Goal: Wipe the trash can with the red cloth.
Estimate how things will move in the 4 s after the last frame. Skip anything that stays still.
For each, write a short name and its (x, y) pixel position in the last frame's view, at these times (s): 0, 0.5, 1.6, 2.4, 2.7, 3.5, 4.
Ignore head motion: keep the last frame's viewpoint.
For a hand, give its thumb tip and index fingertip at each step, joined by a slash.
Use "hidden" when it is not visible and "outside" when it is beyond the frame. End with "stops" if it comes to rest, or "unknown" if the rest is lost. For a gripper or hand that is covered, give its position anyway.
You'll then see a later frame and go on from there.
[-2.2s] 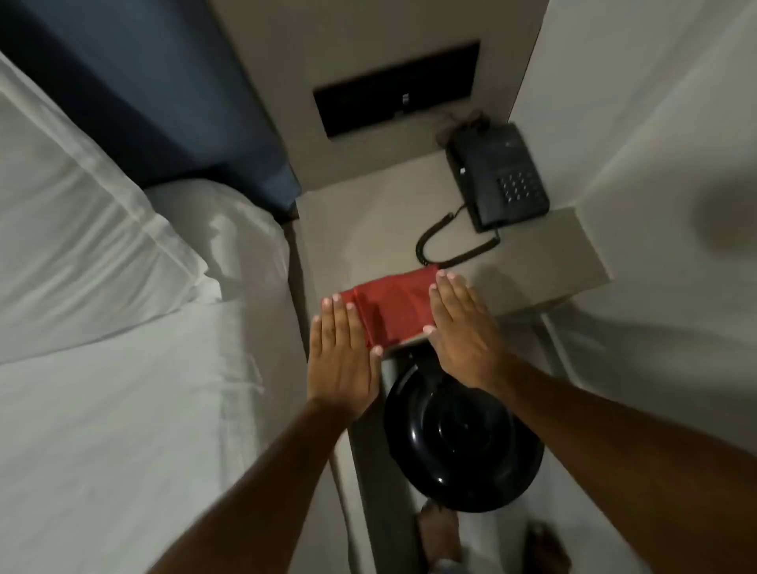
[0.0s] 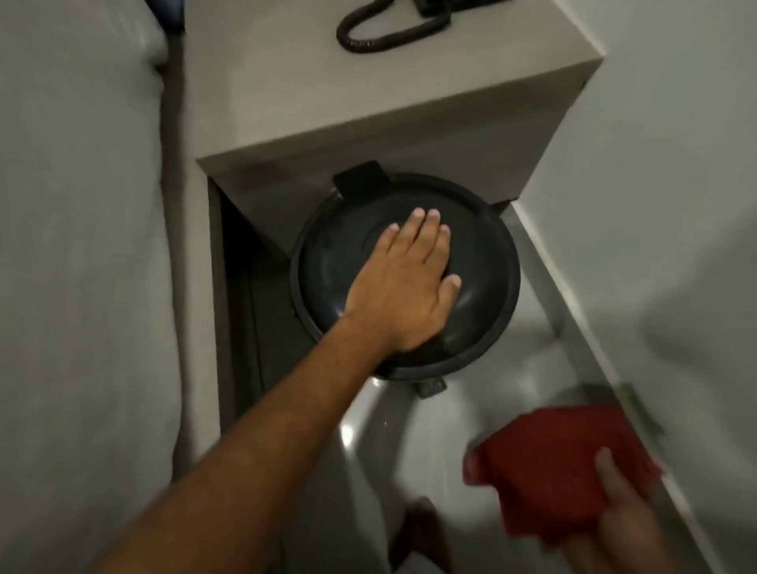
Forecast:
red cloth: (558, 469) (541, 491) (520, 307) (506, 301) (471, 348) (499, 302) (466, 347)
black pedal trash can: (405, 282) (414, 310) (411, 291) (423, 293) (416, 282) (419, 279) (420, 276)
left hand: (455, 278)/(443, 228) (447, 269)/(440, 224) (462, 242)/(439, 198) (495, 267)/(440, 199) (489, 246)/(439, 186) (503, 217)/(414, 185) (492, 225)/(445, 179)
right hand: (626, 426)/(545, 384) (598, 491)/(527, 447) (517, 308)/(488, 279) (496, 298)/(488, 279) (451, 340)/(458, 321) (494, 297)/(476, 284) (465, 326)/(474, 313)

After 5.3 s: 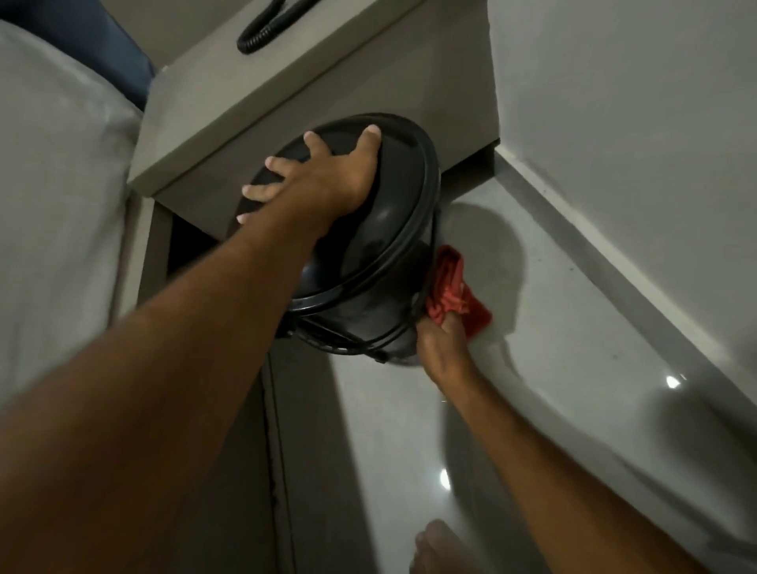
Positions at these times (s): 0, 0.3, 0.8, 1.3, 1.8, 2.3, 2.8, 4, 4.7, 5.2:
red cloth: (453, 292) (489, 316) (487, 289) (584, 263) (530, 283) (517, 243) (515, 267) (468, 324) (478, 253) (481, 256)
black pedal trash can: (352, 243) (359, 247) (349, 249) (368, 234) (379, 235) (383, 232) (381, 230) (377, 230) (374, 224) (361, 225)
left hand: (381, 128)/(312, 136) (364, 144)/(314, 139) (300, 137)/(345, 166) (246, 75)/(140, 23) (312, 142)/(297, 164) (363, 144)/(330, 120) (388, 151)/(338, 118) (389, 192)/(362, 138) (402, 146)/(338, 137) (415, 137)/(375, 164)
right hand: (407, 302)/(424, 274) (494, 291)/(479, 282) (485, 179)/(469, 181) (627, 177)/(588, 189) (535, 258)/(519, 252) (494, 237)/(485, 232) (491, 238)/(485, 226) (438, 303)/(459, 309) (447, 240)/(468, 241) (436, 246)/(439, 228)

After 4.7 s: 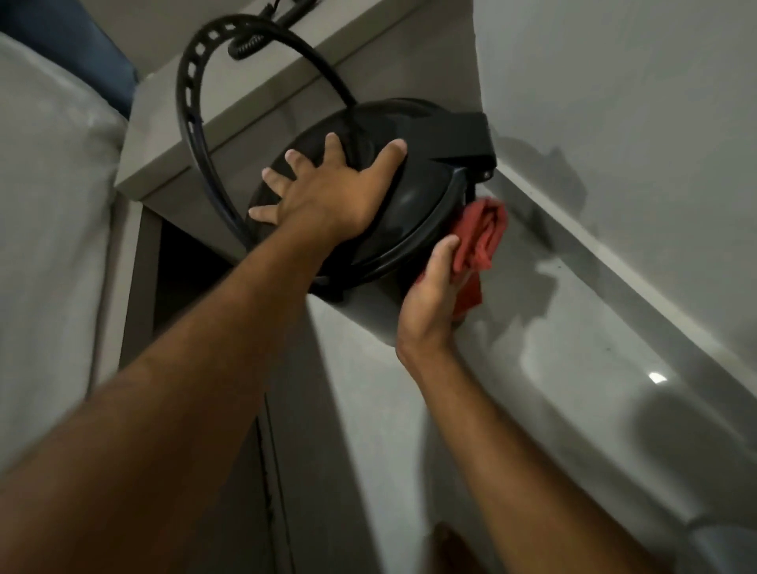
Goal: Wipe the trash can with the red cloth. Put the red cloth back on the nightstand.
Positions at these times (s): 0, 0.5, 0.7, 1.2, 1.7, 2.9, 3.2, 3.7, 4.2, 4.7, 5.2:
red cloth: (475, 249) (479, 250) (483, 288) (476, 263) (465, 304) (453, 307) (448, 316) (437, 337) (399, 348) hidden outside
black pedal trash can: (373, 222) (360, 222) (323, 220) (373, 231) (363, 237) (331, 266) (348, 254) (351, 251) (322, 228) (297, 186) (297, 186)
left hand: (401, 143)/(334, 138) (414, 134)/(373, 163) (515, 152)/(498, 101) (321, 200)/(310, 140) (349, 188)/(335, 161) (354, 200)/(303, 170) (382, 165)/(313, 163) (383, 162)/(311, 163) (372, 154)/(305, 164) outside/(5, 25) outside
right hand: (446, 235)/(463, 238) (435, 241)/(437, 225) (435, 255)/(438, 237) (447, 265)/(457, 252) (431, 294)/(440, 281) (429, 304)/(440, 297) (406, 312)/(404, 299) (393, 329)/(371, 343) (458, 301)/(385, 301) unknown

